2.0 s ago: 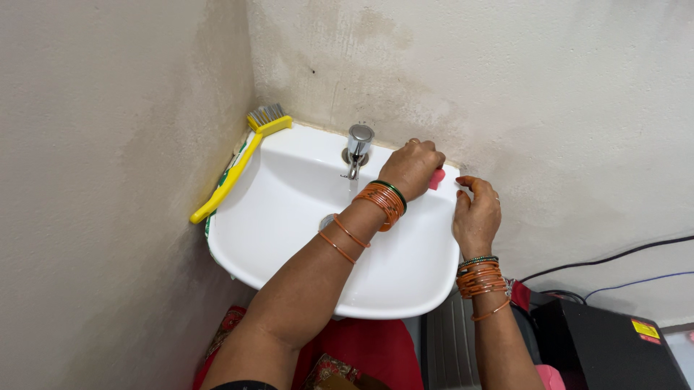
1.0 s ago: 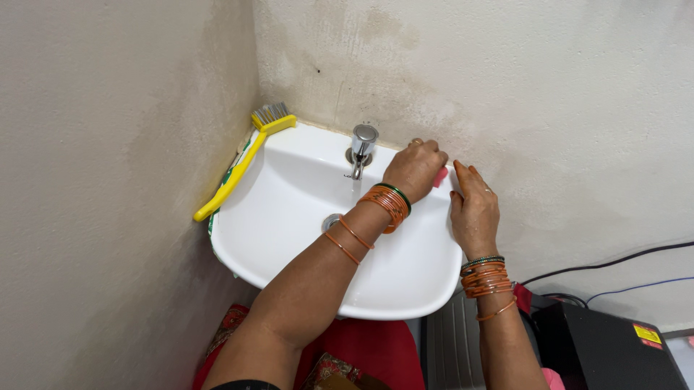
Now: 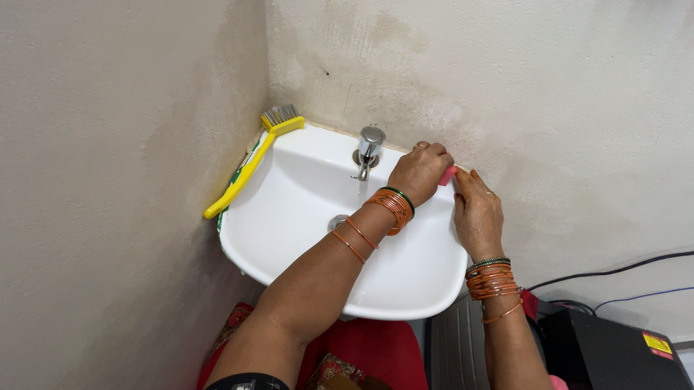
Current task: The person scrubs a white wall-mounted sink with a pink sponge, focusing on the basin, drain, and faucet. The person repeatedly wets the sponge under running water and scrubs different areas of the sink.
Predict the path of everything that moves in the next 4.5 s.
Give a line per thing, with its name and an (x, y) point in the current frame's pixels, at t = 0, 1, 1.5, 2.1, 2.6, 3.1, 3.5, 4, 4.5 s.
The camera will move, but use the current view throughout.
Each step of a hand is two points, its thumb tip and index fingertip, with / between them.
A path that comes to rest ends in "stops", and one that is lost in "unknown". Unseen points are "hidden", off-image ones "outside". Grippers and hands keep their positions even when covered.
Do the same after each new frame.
pink sponge: (447, 175) hidden hidden hidden (449, 168) (461, 173) (464, 178) (462, 196) (449, 182)
left hand: (448, 171)/(446, 169) (404, 165)/(402, 161) (406, 148)/(405, 151) (422, 157)/(423, 154) (437, 172)/(452, 156) (443, 178)/(464, 165) (447, 178)/(464, 167) (450, 187)/(465, 180) (450, 197)/(443, 177)
right hand: (460, 194)/(457, 170) (456, 192)/(452, 171) (456, 193)/(452, 172) (459, 195)/(457, 167) (461, 196)/(465, 175) (463, 195)/(482, 164) (476, 196)/(481, 169) (481, 196)/(475, 192) (462, 192)/(451, 188)

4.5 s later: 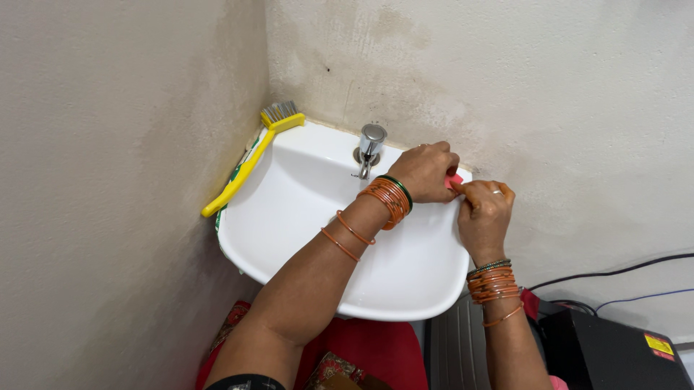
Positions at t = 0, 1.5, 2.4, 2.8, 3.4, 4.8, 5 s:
pink sponge: (453, 181) (402, 179) (346, 138) (346, 155) (347, 139) (366, 138) (361, 136)
yellow scrub brush: (250, 163) (250, 163) (250, 163) (250, 163) (250, 163) (254, 142) (333, 88)
left hand: (454, 197)/(447, 176) (386, 182)/(388, 175) (336, 142)/(344, 131) (336, 155)/(342, 146) (338, 141)/(343, 132) (358, 150)/(351, 132) (361, 143)/(358, 136)
right hand: (465, 191)/(454, 187) (407, 130)/(398, 128) (376, 141)/(366, 129) (377, 141)/(365, 129) (378, 141)/(365, 129) (275, 147)/(266, 143) (310, 103)/(310, 88)

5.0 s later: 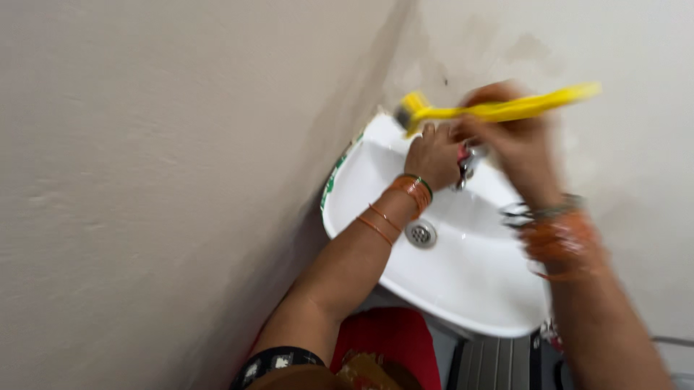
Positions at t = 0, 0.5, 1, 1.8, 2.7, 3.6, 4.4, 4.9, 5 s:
pink sponge: (462, 154) (454, 152) (454, 153) (448, 151) (441, 147) (432, 157) (433, 142) (422, 137) (420, 138)
yellow scrub brush: (493, 110) (482, 254) (466, 257) stops
left hand: (460, 161)/(458, 153) (448, 161)/(451, 143) (447, 162)/(450, 143) (445, 152)/(449, 140) (439, 146)/(442, 134) (426, 156)/(427, 143) (431, 140)/(429, 131) (417, 128)/(418, 123) (418, 132)/(415, 124)
right hand: (468, 120)/(469, 106) (494, 272)/(470, 257) (516, 266)/(455, 256) (451, 151)/(454, 145) (452, 147)/(452, 140) (440, 160)/(438, 151) (445, 148)/(443, 140) (426, 134)/(425, 130) (424, 138)/(423, 133)

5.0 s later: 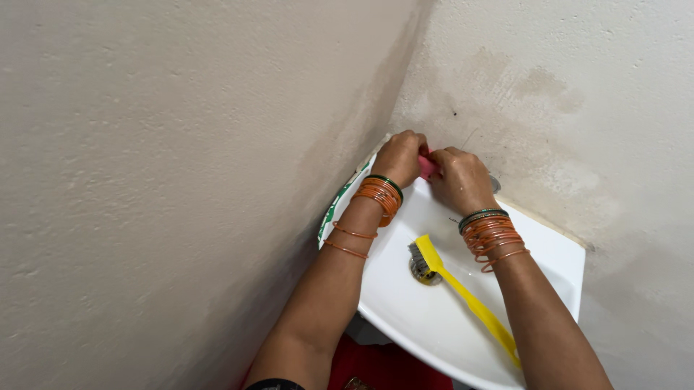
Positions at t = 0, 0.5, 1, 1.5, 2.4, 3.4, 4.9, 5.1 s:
pink sponge: (427, 168) (423, 175) (418, 180) (415, 145) hidden hidden (438, 172) (445, 177)
left hand: (426, 162)/(423, 154) (424, 173)/(415, 161) (422, 169)/(412, 156) (406, 147)/(410, 135) (401, 160)/(395, 156) (398, 150)/(392, 151) (428, 165)/(435, 157) (434, 171)/(442, 161)
right hand: (431, 169)/(430, 163) (423, 177)/(421, 167) (417, 176)/(421, 162) (425, 180)/(407, 155) (412, 187)/(402, 167) (403, 191)/(393, 176) (447, 174)/(442, 161) (450, 180)/(450, 167)

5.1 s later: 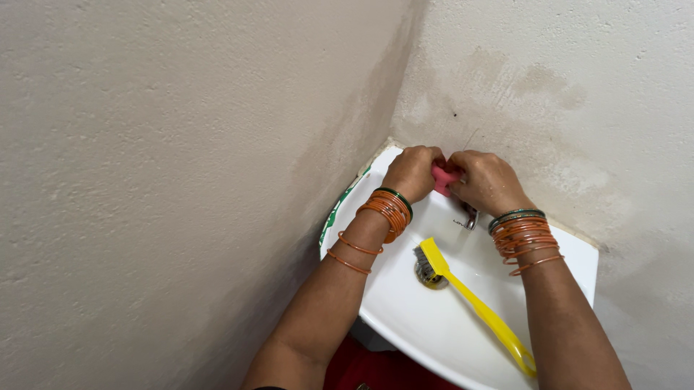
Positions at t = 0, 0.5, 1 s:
left hand: (434, 174)/(442, 164) (444, 187)/(447, 175) (448, 184)/(456, 168)
right hand: (450, 183)/(450, 170) (455, 192)/(457, 181) (457, 179)/(465, 171)

